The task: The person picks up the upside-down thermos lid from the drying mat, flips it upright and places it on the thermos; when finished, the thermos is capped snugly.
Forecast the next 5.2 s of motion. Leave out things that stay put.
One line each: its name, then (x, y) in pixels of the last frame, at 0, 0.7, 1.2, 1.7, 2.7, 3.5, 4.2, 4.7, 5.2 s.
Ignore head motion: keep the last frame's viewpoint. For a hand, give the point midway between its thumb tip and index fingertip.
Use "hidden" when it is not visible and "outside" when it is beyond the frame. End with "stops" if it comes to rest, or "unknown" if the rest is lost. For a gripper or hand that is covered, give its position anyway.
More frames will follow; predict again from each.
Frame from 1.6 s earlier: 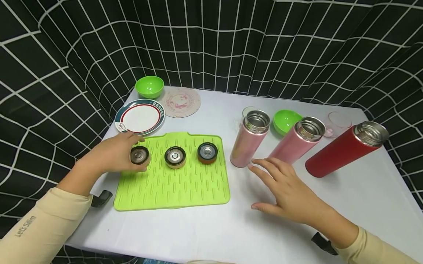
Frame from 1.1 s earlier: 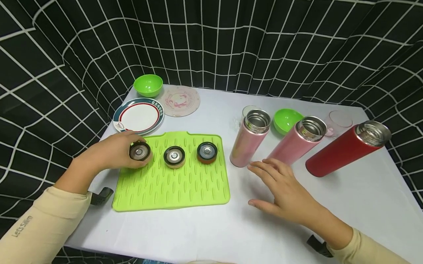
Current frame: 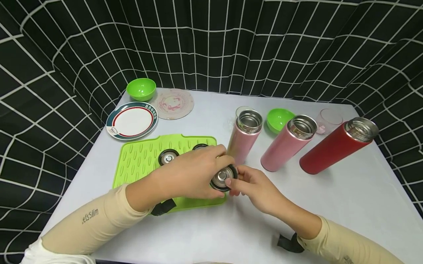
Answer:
pink thermos lid: (223, 178) (230, 173) (242, 122) (254, 115) (252, 118) stops
left hand: (232, 182) (235, 176) (246, 125) (259, 115) (257, 118) stops
right hand: (232, 181) (245, 173) (257, 149) (242, 146) (239, 146) stops

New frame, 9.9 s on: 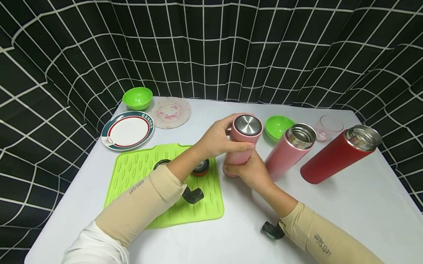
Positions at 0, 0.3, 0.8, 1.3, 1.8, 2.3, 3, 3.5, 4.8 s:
pink thermos lid: (163, 165) (163, 165) (163, 165) (165, 169) (193, 184) (231, 198) (237, 192) (225, 178) (263, 184)
pink thermos body: (290, 152) (290, 152) (290, 152) (290, 152) (290, 152) (290, 152) (290, 152) (287, 153) (241, 204)
left hand: (256, 133) (247, 131) (189, 161) (170, 170) (198, 185) (238, 201) (242, 197) (231, 182) (270, 188)
right hand: (233, 158) (236, 161) (244, 194) (244, 205) (233, 207) (237, 196) (248, 198) (288, 160) (243, 211)

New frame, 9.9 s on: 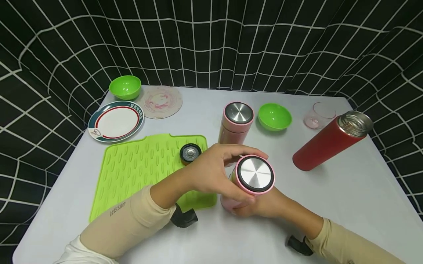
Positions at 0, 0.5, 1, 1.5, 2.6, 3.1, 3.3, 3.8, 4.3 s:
pink thermos lid: (254, 175) (261, 175) (299, 144) (296, 118) stops
red thermos lid: (190, 154) (190, 154) (190, 154) (191, 155) (194, 168) (236, 199) (237, 198) (241, 187) (232, 180)
pink thermos body: (234, 198) (244, 192) (277, 164) (277, 142) stops
left hand: (263, 178) (259, 181) (202, 155) (195, 153) (200, 171) (240, 199) (244, 198) (252, 191) (242, 185)
right hand: (237, 199) (241, 200) (268, 171) (270, 151) (274, 185) (238, 200) (239, 196) (252, 190) (290, 175)

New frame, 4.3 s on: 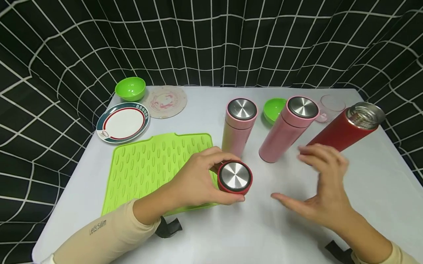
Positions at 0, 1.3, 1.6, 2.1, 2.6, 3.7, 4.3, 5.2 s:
red thermos lid: (235, 178) (259, 169) (268, 180) (268, 181) stops
red thermos body: (342, 133) (271, 197) (251, 205) (248, 197) stops
left hand: (246, 183) (268, 175) (280, 185) (277, 182) (274, 184) (274, 186) (272, 183) (276, 184)
right hand: (294, 173) (260, 197) (248, 205) stops

